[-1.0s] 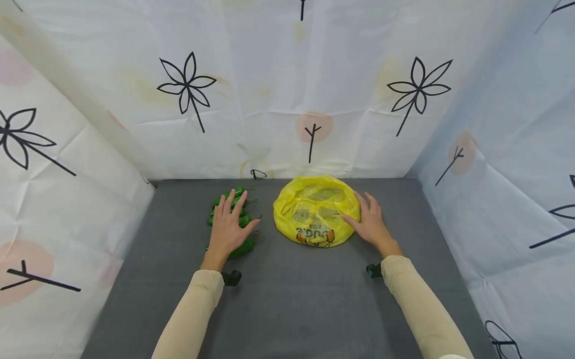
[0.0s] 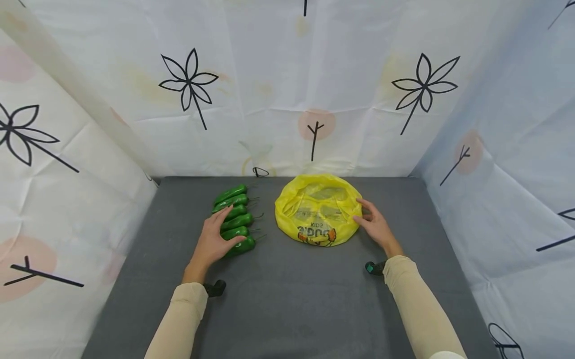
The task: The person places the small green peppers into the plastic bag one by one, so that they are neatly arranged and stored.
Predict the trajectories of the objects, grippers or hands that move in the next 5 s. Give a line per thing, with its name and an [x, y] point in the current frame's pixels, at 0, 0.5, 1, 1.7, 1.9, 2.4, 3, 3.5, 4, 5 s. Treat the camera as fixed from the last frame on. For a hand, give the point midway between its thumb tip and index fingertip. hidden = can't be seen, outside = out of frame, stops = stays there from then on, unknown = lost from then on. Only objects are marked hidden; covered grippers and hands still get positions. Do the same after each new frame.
small green pepper: [240, 246] [240, 246] [240, 246] [242, 250] [242, 250] [238, 239] [239, 229] [248, 217] [266, 206] [294, 187]
left hand: [236, 223] [231, 237] [228, 244] [233, 252] [234, 255] [232, 244] [233, 232] [243, 220] [261, 210] [289, 190]

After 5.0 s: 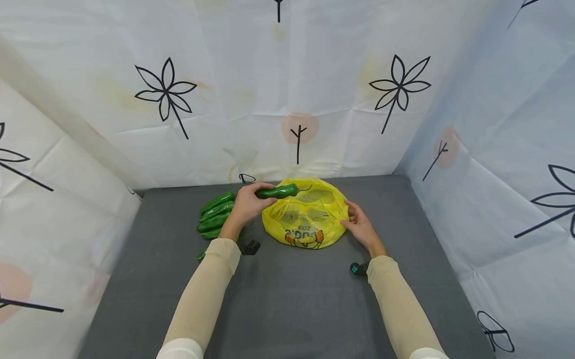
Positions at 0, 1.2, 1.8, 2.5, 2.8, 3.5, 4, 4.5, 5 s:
small green pepper: [279, 191] [303, 190] [305, 198] [307, 202] stops
left hand: [275, 194] [299, 194] [300, 201] [303, 201] [304, 202] [306, 192] unknown

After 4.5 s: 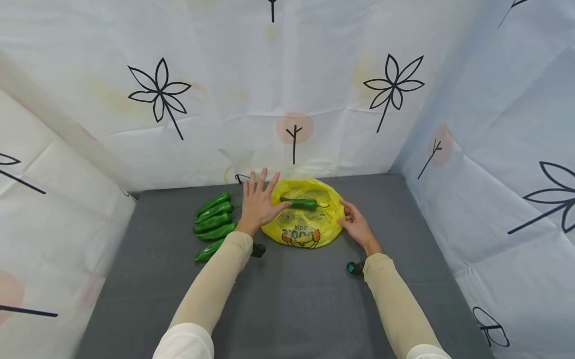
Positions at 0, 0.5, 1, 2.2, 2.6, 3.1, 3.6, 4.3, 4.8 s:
left hand: [283, 188] [273, 194] unknown

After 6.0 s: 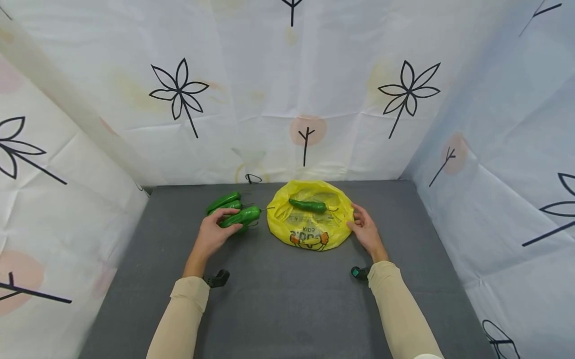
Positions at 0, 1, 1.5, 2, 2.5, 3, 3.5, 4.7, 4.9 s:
small green pepper: [242, 217] [268, 201] [283, 195] [297, 195] [303, 199] [308, 205] [311, 207] stops
left hand: [238, 219] [263, 202] [277, 196] [290, 195] [296, 199] [302, 205] stops

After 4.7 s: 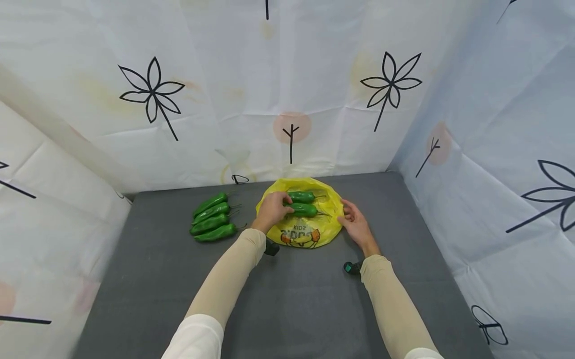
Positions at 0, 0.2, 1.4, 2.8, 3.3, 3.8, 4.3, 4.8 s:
left hand: [292, 208] [292, 207] [286, 192] [255, 201] [245, 209] [235, 214] [222, 220] [213, 227]

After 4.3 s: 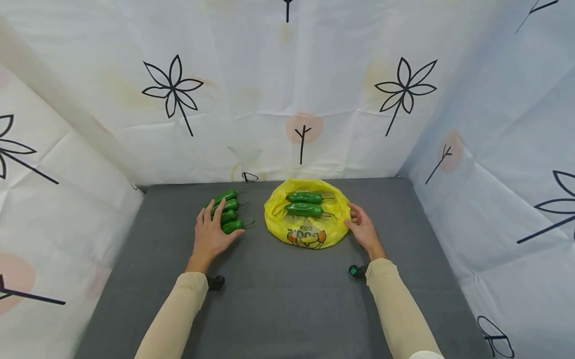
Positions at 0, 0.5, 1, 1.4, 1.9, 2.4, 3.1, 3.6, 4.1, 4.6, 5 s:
small green pepper: [227, 228] [227, 228] [227, 228] [228, 228] [227, 227] [226, 216] [239, 209] [255, 204] [272, 200] [289, 202] [297, 204]
left hand: [231, 215] [223, 222] [219, 230] [221, 233] [221, 229] [221, 220] [235, 213] [247, 207] [261, 203] [275, 205] [284, 206]

